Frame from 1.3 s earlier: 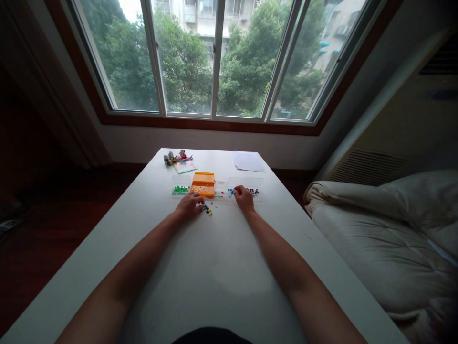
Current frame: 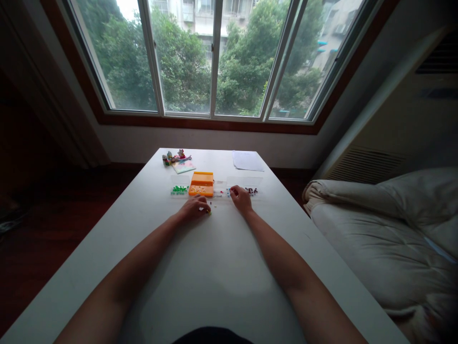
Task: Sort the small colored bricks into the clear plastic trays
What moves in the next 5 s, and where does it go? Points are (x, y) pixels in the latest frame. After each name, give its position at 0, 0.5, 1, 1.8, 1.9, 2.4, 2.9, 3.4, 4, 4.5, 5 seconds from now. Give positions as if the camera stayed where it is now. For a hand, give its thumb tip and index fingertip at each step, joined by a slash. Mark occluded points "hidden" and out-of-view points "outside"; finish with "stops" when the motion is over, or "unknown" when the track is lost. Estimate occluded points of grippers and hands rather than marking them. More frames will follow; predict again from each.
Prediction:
small green brick: (211, 214) (211, 214) (211, 214) hidden hidden hidden hidden hidden hidden hidden (183, 187)
left hand: (206, 210)/(210, 212) (206, 213)/(208, 215) (207, 212)/(210, 213) (214, 214)/(213, 214) (214, 214)/(213, 214) (211, 213)/(213, 214) (212, 212)/(212, 215) (215, 214)/(214, 217) (212, 212)/(213, 215) (211, 209)/(212, 211) (183, 187)/(184, 186)

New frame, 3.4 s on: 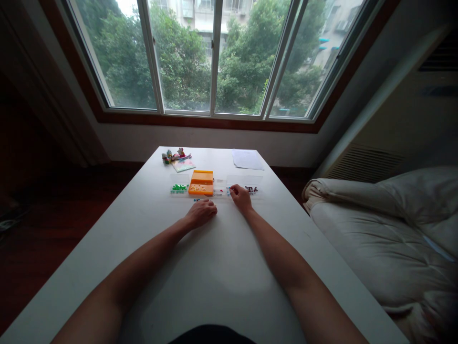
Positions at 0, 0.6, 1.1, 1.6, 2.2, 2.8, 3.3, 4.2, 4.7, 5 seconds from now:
left hand: (215, 212)/(214, 216) (212, 211)/(213, 214) (211, 207)/(212, 209) (183, 186)/(184, 185) (176, 186)/(176, 185) (177, 187)/(177, 185) (195, 205)/(197, 205) (198, 203)/(198, 203) stops
right hand: (232, 190)/(231, 191) (232, 190)/(231, 191) (232, 191)/(231, 191) (232, 191)/(231, 191) (232, 191)/(231, 191) (232, 191)/(230, 191) (232, 191)/(230, 191) (225, 195)/(223, 195) (216, 203)/(211, 203) (219, 202)/(216, 202)

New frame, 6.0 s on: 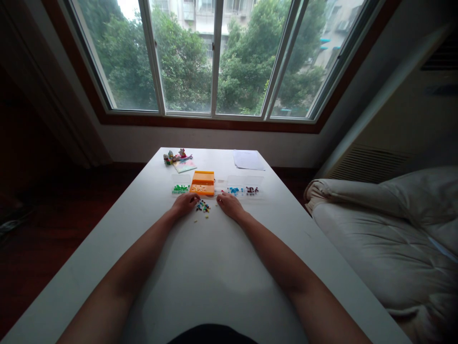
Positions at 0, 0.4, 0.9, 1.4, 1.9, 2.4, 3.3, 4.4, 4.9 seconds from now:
right hand: (220, 201)/(219, 203) (222, 204)/(218, 204) (222, 200)/(221, 201) (255, 184)/(253, 184) (235, 190)/(232, 189) (232, 191)/(228, 191) (234, 193)/(228, 193) (230, 191)/(228, 192) (229, 192)/(226, 194)

